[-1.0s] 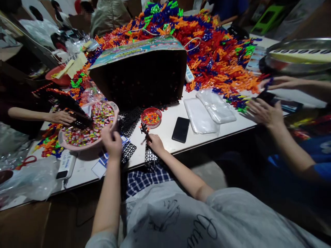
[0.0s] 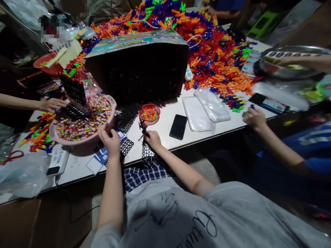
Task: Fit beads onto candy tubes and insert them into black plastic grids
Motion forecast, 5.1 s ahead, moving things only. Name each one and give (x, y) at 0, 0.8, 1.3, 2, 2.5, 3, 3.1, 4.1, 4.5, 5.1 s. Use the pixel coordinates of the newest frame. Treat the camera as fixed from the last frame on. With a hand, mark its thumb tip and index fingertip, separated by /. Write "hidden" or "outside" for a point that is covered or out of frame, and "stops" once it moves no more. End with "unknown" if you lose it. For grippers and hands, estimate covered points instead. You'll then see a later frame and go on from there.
stack of black and orange toy guns: (76, 100) (72, 102) (79, 114) (94, 137) (120, 148) (122, 147) (121, 148) (105, 151) (104, 151) (107, 151)
left hand: (110, 129)/(105, 121) (85, 108)/(64, 106) unknown
right hand: (145, 136)/(144, 136) (145, 137)/(145, 138) (145, 137)/(145, 137) (144, 135)/(144, 135) (144, 135)/(146, 135) (146, 135)/(147, 134) (148, 135)/(149, 133) (115, 162)/(120, 154) (113, 163)/(118, 156) (143, 158)/(141, 157)

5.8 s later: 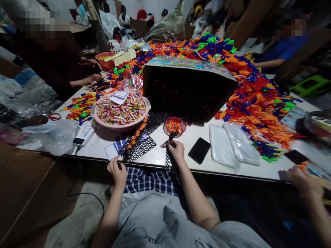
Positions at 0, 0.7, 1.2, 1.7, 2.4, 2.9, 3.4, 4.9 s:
black plastic grid: (171, 159) (169, 161) (168, 163) (171, 162) (184, 151) (175, 158) (175, 154) (174, 152)
black toy gun with candy tube: (172, 138) (167, 138) (164, 137) (165, 139) (167, 137) (166, 137) (168, 135) (167, 134)
left hand: (120, 164)/(119, 158) (162, 149)/(159, 139) (162, 149)/(163, 142) (162, 148)/(162, 140) (168, 144)/(165, 143) (162, 136)/(159, 124) (169, 134)/(168, 122) (169, 131)/(170, 121)
right hand: (168, 143)/(169, 141) (164, 145)/(164, 144) (163, 144)/(162, 143) (168, 148)/(165, 146) (162, 148)/(162, 147) (164, 144)/(163, 142) (162, 143)/(161, 142) (160, 143)/(160, 143)

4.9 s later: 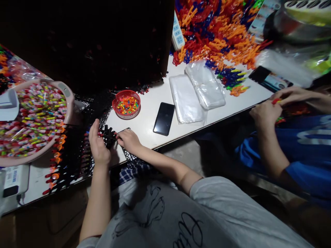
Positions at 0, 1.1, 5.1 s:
black toy gun with candy tube: (108, 136) (124, 132) (107, 143)
left hand: (100, 138)/(98, 121) (119, 154)/(125, 140) (80, 228)/(83, 221)
right hand: (118, 139)/(118, 139) (130, 130)/(132, 130) (65, 215)/(80, 189)

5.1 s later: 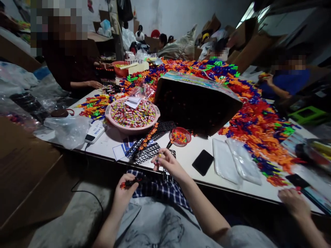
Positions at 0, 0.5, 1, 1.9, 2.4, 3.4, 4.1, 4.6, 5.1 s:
black toy gun with candy tube: (132, 183) (147, 175) (153, 162) (154, 166) (152, 171) (150, 173) (155, 178) (156, 177) (167, 172)
left hand: (137, 182)/(131, 182) (145, 174)/(137, 173) (154, 162)/(144, 164) (155, 168)/(149, 162) (157, 175)/(147, 171) (153, 175)/(142, 175) (153, 181)/(144, 183) (158, 181)/(144, 179) (167, 169)/(165, 159)
right hand: (159, 160)/(159, 155) (165, 170)/(162, 168) (168, 166)/(166, 166) (168, 169)/(166, 167) (175, 167)/(168, 170) (170, 168)/(166, 168) (174, 171)/(170, 170) (176, 172)/(171, 171) (178, 194)/(171, 191)

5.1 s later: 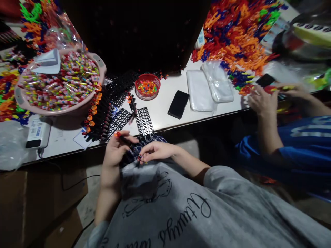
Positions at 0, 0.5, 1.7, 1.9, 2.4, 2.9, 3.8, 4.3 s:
black plastic grid: (144, 121) (142, 122) (135, 128) stops
black toy gun with candy tube: (129, 146) (153, 109) (137, 102) (136, 102) (137, 104) (137, 104) (136, 102) (135, 102)
left hand: (126, 144)/(125, 132) (136, 135)/(141, 125) (131, 108)/(128, 107) (131, 106)/(126, 103) (133, 105)/(130, 103) (133, 104)/(130, 105) (131, 104)/(126, 105) (133, 113)/(126, 108)
right hand: (145, 163)/(140, 161) (147, 119)/(151, 118) (134, 115)/(134, 113) (135, 114)/(134, 113) (136, 114)/(135, 114) (137, 114)/(136, 114) (135, 114)/(136, 114) (133, 113)/(135, 113)

